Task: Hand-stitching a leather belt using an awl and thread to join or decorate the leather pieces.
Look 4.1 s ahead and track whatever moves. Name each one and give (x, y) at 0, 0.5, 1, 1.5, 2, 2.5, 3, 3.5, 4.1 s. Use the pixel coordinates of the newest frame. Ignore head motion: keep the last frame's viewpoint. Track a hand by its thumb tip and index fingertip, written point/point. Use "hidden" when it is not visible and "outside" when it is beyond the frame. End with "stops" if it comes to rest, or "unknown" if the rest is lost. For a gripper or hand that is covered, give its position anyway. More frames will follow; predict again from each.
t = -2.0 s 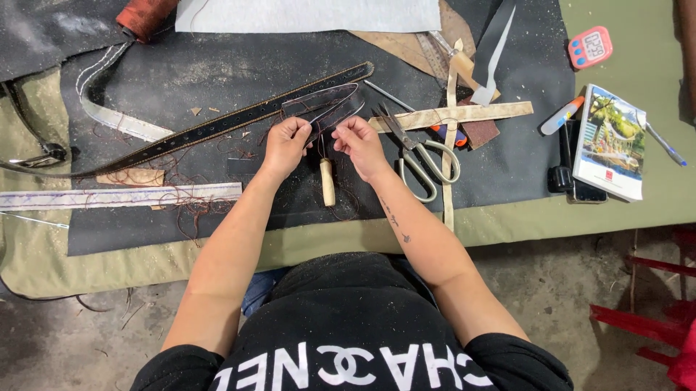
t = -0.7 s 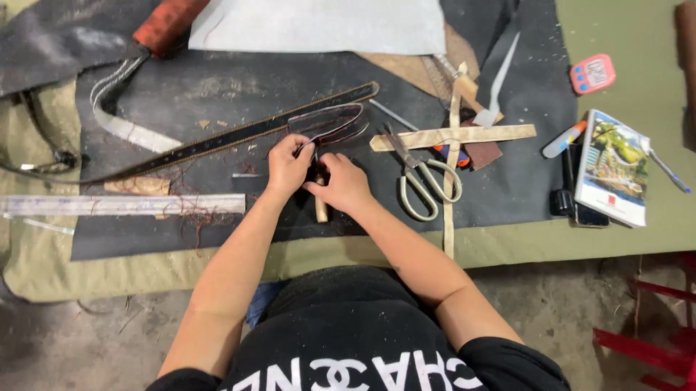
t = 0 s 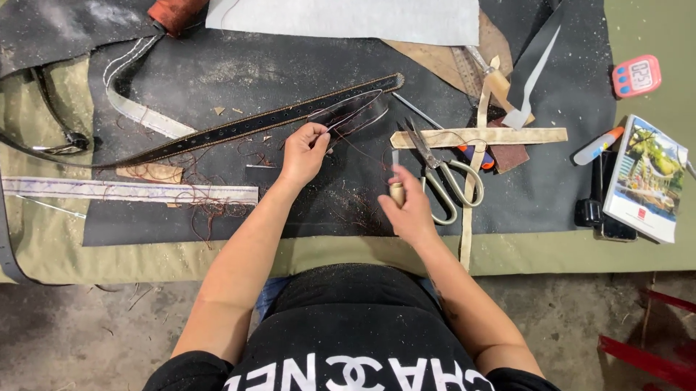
short dark stitched leather strap: (370, 113) (381, 138) (381, 138) (381, 138) (382, 135) stops
wooden-handled stitching awl: (396, 189) (396, 189) (366, 186) (362, 183) stops
left hand: (326, 136)/(329, 136) (338, 147)/(339, 145) stops
right hand: (385, 196)/(398, 168) (389, 200)/(395, 176) (362, 193)/(362, 172) (363, 188)/(359, 169) stops

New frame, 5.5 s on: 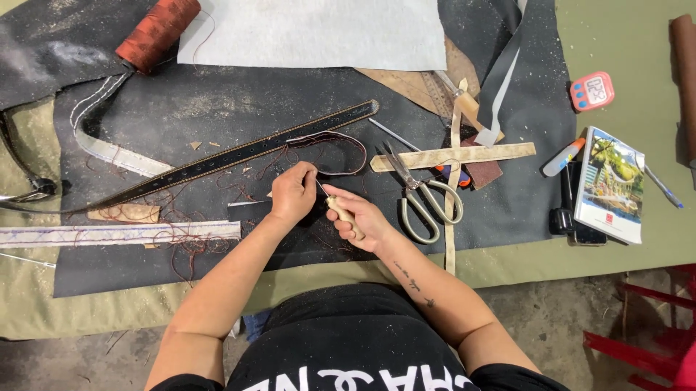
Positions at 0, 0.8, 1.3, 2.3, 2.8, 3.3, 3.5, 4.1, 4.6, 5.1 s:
wooden-handled stitching awl: (338, 210) (332, 201) (332, 192) (342, 205) stops
left hand: (311, 171)/(314, 173) (313, 172)/(316, 174) (299, 162)/(302, 156) (319, 172)/(325, 168) (313, 167)/(317, 166) (314, 170)/(318, 169) (314, 173)/(318, 170) (322, 180)/(328, 177) (318, 167)/(321, 165) (314, 177)/(318, 174)

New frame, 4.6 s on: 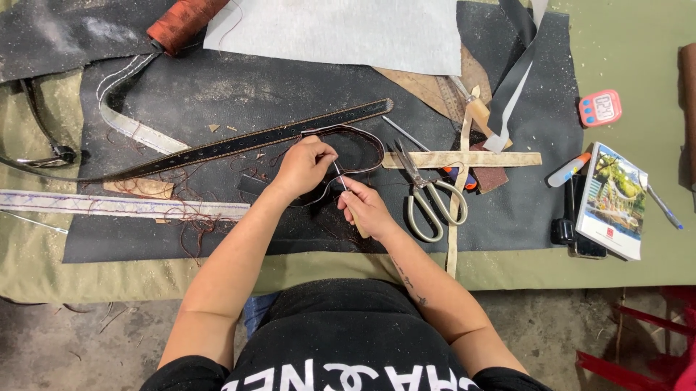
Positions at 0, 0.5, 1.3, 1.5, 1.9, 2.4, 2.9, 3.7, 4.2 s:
left hand: (332, 157)/(335, 155) (327, 166)/(330, 164) (336, 173)/(337, 164) (340, 172)/(339, 164) (338, 170)/(338, 170) (331, 164)/(334, 165) (327, 162)/(332, 163) (336, 167)/(333, 165) (333, 165)/(335, 165)

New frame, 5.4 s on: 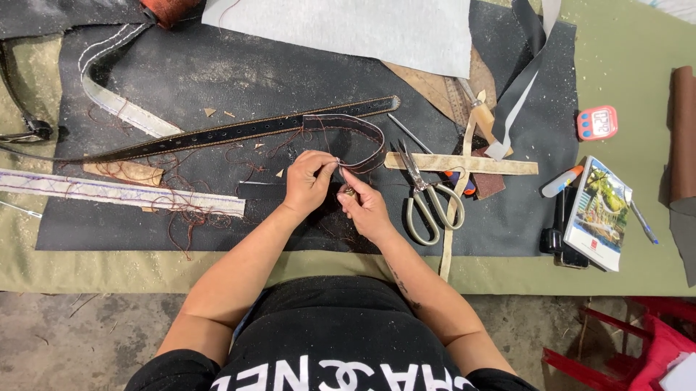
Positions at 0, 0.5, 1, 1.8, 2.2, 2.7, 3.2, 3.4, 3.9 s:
wooden-handled stitching awl: (350, 192) (355, 196) (371, 221) (371, 224) (366, 201) (365, 192) stops
right hand: (342, 197)/(345, 171) (349, 201)/(348, 177) (364, 206)/(349, 188) (367, 211)/(353, 192) (361, 206)/(358, 185) (361, 194)/(355, 182) (359, 200)/(360, 184) (361, 197)/(361, 181) (358, 194)/(358, 179)

